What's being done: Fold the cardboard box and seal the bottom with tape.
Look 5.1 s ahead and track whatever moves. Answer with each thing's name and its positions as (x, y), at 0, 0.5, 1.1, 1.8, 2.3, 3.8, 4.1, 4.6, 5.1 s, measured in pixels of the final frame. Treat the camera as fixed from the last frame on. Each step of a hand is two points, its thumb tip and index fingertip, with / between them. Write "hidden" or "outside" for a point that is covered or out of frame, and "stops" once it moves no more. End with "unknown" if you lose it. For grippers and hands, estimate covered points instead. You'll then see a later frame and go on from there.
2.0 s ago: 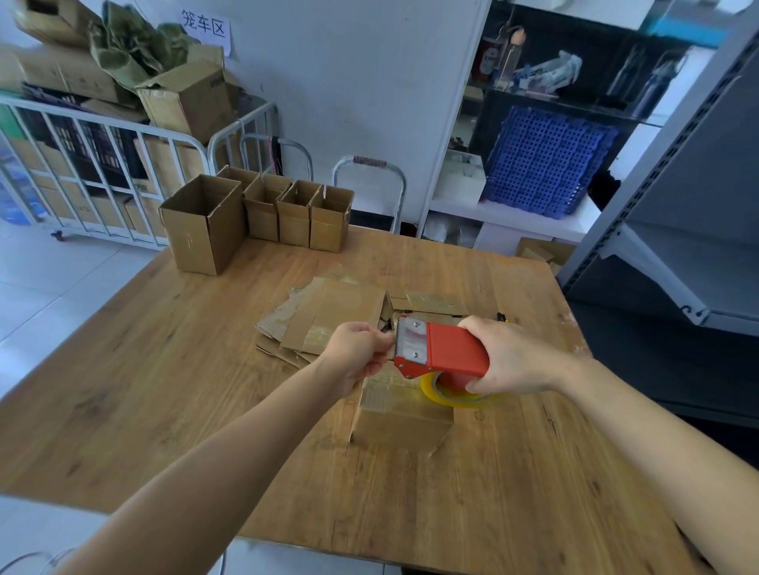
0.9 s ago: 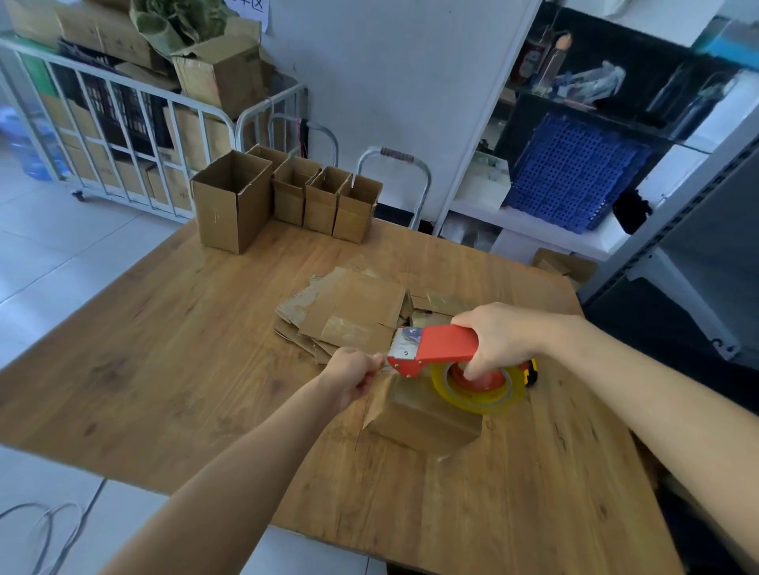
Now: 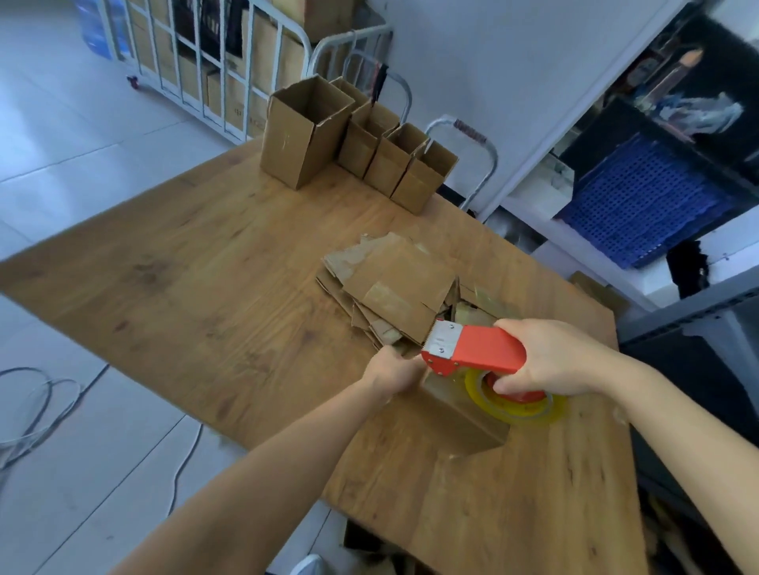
red tape dispenser: (496, 364) (486, 365) (516, 377) (624, 448) (583, 464) (585, 480) (595, 484) (591, 527) (594, 531)
small cardboard box: (453, 415) (461, 420) (458, 416) (463, 401) (478, 411) (476, 414) (472, 411) stops
left hand: (430, 360)/(412, 380) (447, 428)/(447, 351) (439, 413)/(449, 367) (425, 414)/(448, 344) (452, 430)/(491, 341) (507, 417)/(485, 379) stops
right hand: (486, 390)/(491, 348) (477, 390)/(486, 351) (495, 402)/(500, 356) (597, 480)/(590, 415) (557, 498)/(559, 432) (569, 494)/(571, 464) (577, 476)/(582, 461) (577, 515)/(559, 505) (573, 517)/(581, 518)

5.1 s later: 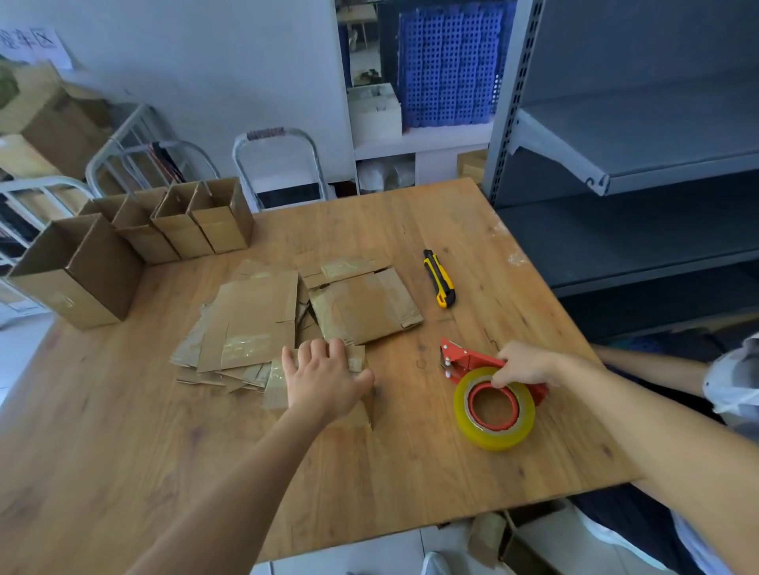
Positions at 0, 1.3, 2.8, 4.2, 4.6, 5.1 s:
red tape dispenser: (491, 395) (500, 380) stops
small cardboard box: (326, 389) (327, 388) (325, 392) (304, 345) (225, 314) (145, 273)
left hand: (367, 364)/(343, 351) (309, 357)/(293, 385) (276, 382)/(278, 385) (236, 372)/(216, 360) (146, 330)/(129, 317) (80, 299)/(74, 294)
right hand: (494, 387)/(500, 383) (343, 353)/(362, 373) (349, 372)/(353, 356) (338, 338)/(346, 365) (239, 295)/(243, 313) (144, 256)/(147, 270)

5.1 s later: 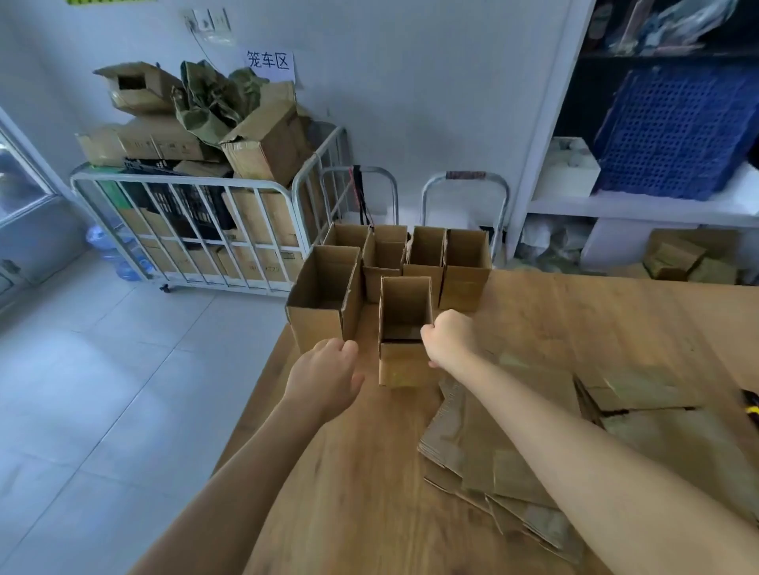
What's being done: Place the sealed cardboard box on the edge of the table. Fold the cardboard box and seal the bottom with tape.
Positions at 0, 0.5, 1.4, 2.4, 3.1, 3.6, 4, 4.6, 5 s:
small cardboard box: (406, 332) (378, 316) (372, 313) stops
small cardboard box: (522, 439) (522, 439) (522, 439) (641, 496) outside outside outside outside outside
left hand: (370, 362)/(359, 351) (354, 366)/(348, 354) (454, 412)/(445, 392) (607, 543)/(558, 475) outside outside outside outside outside
right hand: (431, 323)/(429, 339) (397, 308)/(395, 319) (520, 381)/(532, 415) (705, 497)/(701, 444) outside outside (742, 561)/outside outside outside

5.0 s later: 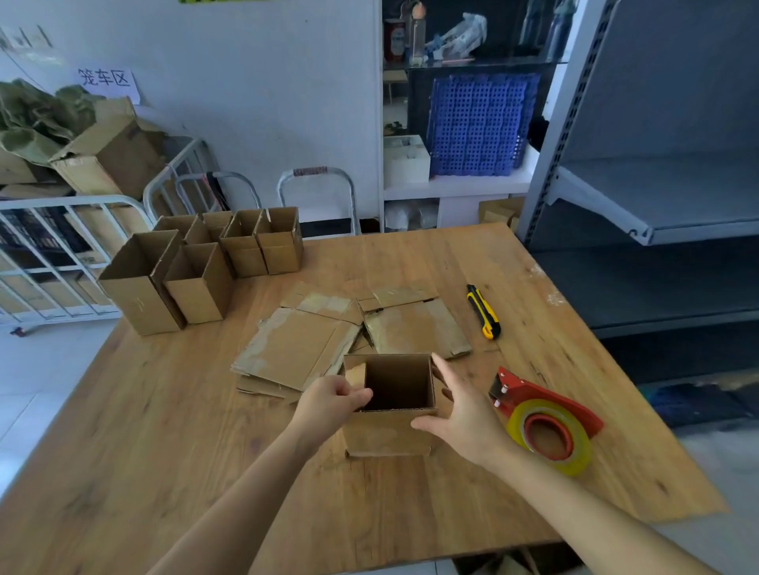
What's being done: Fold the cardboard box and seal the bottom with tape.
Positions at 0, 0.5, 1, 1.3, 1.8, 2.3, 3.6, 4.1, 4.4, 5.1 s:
red tape dispenser: (548, 422) (548, 422) (548, 422) (548, 422) (548, 422) (548, 422) (522, 403) (471, 346) (464, 340) (447, 343)
small cardboard box: (389, 404) (388, 400) (388, 398) (388, 404) (391, 402) (397, 405) (406, 402) (399, 403) stops
left hand: (369, 388)/(350, 403) (373, 435)/(368, 379) (366, 393)/(340, 358) (366, 397)/(366, 352) (376, 410)/(370, 366) (378, 410)/(383, 369) (393, 406)/(387, 360) (391, 406)/(386, 360) stops
right hand: (410, 415)/(434, 347) (413, 414)/(411, 376) (413, 388)/(429, 347) (413, 390)/(414, 352) (411, 423)/(418, 385) (448, 393)/(440, 366) (540, 408)/(547, 401) (483, 360)/(476, 352) (482, 352)/(468, 336) (436, 358)/(428, 310)

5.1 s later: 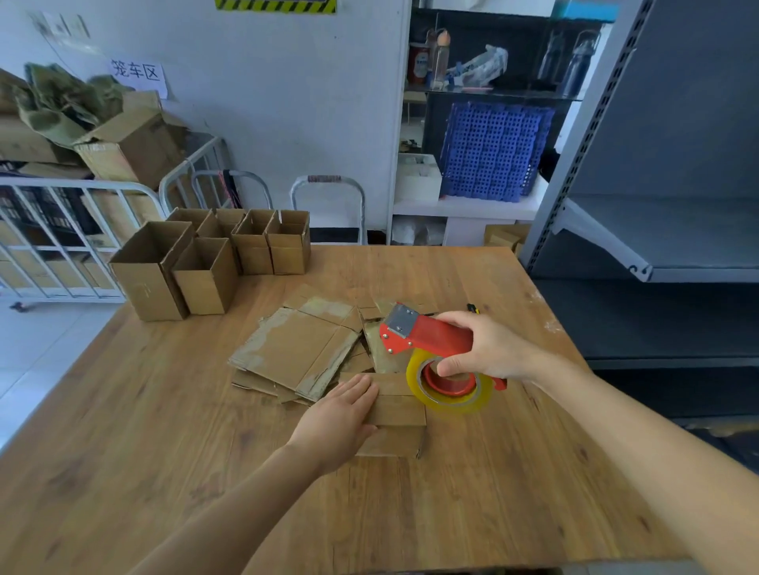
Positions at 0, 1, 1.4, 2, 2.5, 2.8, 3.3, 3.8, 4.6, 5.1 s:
red tape dispenser: (442, 358) (420, 356) (418, 364) (449, 378) (445, 385) (440, 384) (436, 383) (436, 383) (441, 390) (443, 393)
small cardboard box: (387, 415) (371, 414) (371, 414) (371, 414) (371, 414) (371, 414) (371, 414) (365, 403) (366, 412) (378, 414)
left hand: (379, 417)/(381, 370) (366, 351)/(374, 355) (358, 370)/(367, 366) (326, 384)/(330, 383) (318, 376)/(323, 379) (318, 367)/(322, 372) (319, 379)/(324, 386) (325, 381)/(328, 392) (340, 395)/(345, 365) (378, 437)/(346, 341)
right hand: (431, 370)/(428, 323) (418, 376)/(404, 318) (421, 389)/(400, 320) (455, 395)/(419, 339) (448, 400)/(408, 348) (447, 388)/(404, 350) (448, 394)/(405, 352) (449, 397)/(407, 352) (447, 400)/(406, 354) (448, 404)/(409, 356)

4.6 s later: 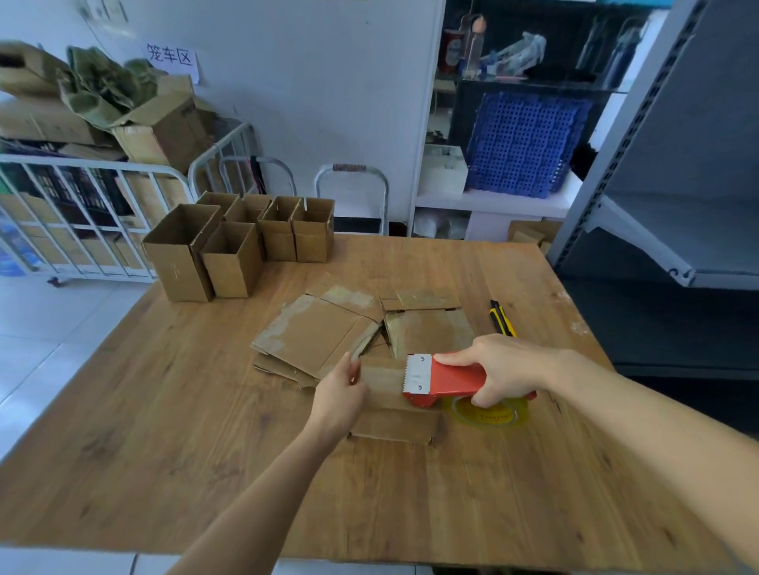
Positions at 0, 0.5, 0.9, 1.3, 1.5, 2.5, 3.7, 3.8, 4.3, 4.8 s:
red tape dispenser: (467, 387) (467, 389) (475, 383) (540, 399) (533, 406) (500, 412) (557, 453) stops
small cardboard box: (391, 403) (404, 406) (413, 398) (430, 393) (434, 393) (424, 401) (427, 398) (433, 398) (429, 393) (406, 393)
left hand: (362, 384)/(368, 355) (399, 429)/(371, 331) (421, 428)/(399, 349) (421, 430)/(400, 351) (424, 430)/(400, 351) (444, 393)/(426, 369) (441, 388)/(429, 369) (429, 371)/(429, 358) (417, 377)/(349, 373) (385, 372)/(374, 393)
right hand: (471, 397)/(430, 348) (472, 401)/(434, 350) (479, 405)/(441, 344) (539, 419)/(497, 358) (532, 425)/(491, 367) (500, 410)/(489, 391) (551, 439)/(558, 438) (548, 437)/(559, 434) (438, 396)/(446, 416) (421, 382)/(437, 413)

